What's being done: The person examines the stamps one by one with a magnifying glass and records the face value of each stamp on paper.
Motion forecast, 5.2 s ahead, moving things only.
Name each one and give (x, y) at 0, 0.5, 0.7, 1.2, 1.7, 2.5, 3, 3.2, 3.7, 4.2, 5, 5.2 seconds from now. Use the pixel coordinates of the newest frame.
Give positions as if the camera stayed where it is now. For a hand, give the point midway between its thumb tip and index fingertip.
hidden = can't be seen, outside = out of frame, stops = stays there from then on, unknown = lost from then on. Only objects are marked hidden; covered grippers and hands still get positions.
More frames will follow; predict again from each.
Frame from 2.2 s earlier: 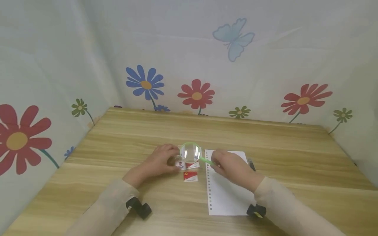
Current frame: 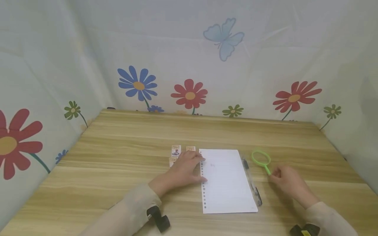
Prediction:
black and clear pen: (252, 183) (252, 183) (252, 183) (252, 183) (252, 183) (254, 182) (252, 171) (251, 165) (247, 159) (239, 154) (247, 135) (247, 138)
right hand: (265, 175) (264, 180) (264, 180) (262, 173) (248, 166) (238, 169) (241, 162) (243, 156) (243, 154) (238, 153) (228, 141) (224, 145)

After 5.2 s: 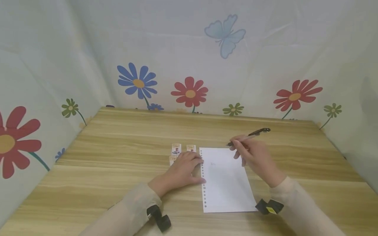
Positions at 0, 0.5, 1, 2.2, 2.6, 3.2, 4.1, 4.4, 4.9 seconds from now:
black and clear pen: (249, 136) (242, 147) (242, 154) (244, 159) (244, 158) (246, 157) (245, 157) (246, 157) (248, 156)
right hand: (226, 144) (216, 152) (214, 158) (218, 161) (218, 162) (220, 160) (222, 161) stops

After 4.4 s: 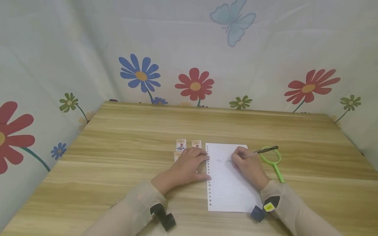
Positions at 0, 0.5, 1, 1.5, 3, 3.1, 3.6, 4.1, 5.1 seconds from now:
black and clear pen: (255, 153) (257, 152) (256, 152) (257, 151) (259, 153) (260, 154) (264, 153) (253, 168) (271, 175)
right hand: (228, 157) (230, 156) (230, 156) (230, 157) (231, 152) (230, 153) (237, 152) (249, 155) (262, 154)

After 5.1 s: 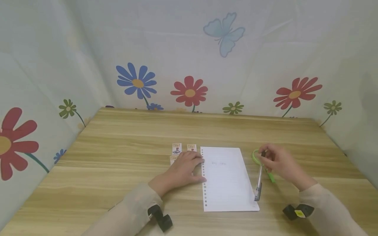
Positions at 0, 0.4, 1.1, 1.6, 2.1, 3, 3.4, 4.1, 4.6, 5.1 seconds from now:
green magnifying glass: (264, 166) (264, 166) (264, 166) (264, 166) (264, 166) (261, 162) (256, 151) (225, 129) (203, 130) (188, 141)
black and clear pen: (260, 176) (261, 183) (264, 186) stops
left hand: (201, 168) (202, 168) (201, 165) (187, 150) (176, 145) (173, 148) stops
right hand: (253, 156) (247, 162) (246, 165) (247, 164) (263, 165) (266, 173) (264, 163) (237, 139) (212, 140) (197, 150)

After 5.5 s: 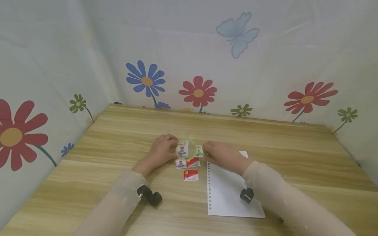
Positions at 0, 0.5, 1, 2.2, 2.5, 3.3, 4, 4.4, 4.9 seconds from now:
green magnifying glass: (193, 150) (193, 152) (192, 152) (238, 136) (256, 139) (286, 168) (288, 170) (288, 172) (297, 178)
left hand: (176, 148) (176, 149) (176, 149) (198, 153) (206, 161) (213, 179) (210, 179) stops
right hand: (201, 157) (201, 158) (201, 157) (237, 151) (249, 156) (275, 176) (279, 183) (278, 184) (280, 177)

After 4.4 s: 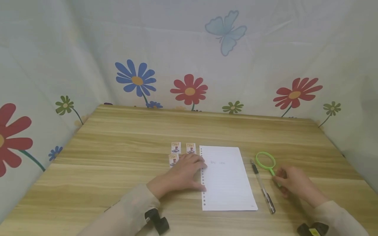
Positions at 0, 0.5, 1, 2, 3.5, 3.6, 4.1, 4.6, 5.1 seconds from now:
green magnifying glass: (269, 167) (275, 172) stops
black and clear pen: (262, 186) (262, 186) (262, 186) (262, 187) (257, 165) (256, 164) (248, 162) (256, 154) (263, 141)
right hand: (268, 177) (269, 171) (255, 169) (247, 174) (250, 158) (251, 158) (249, 157) (246, 152) (239, 151)

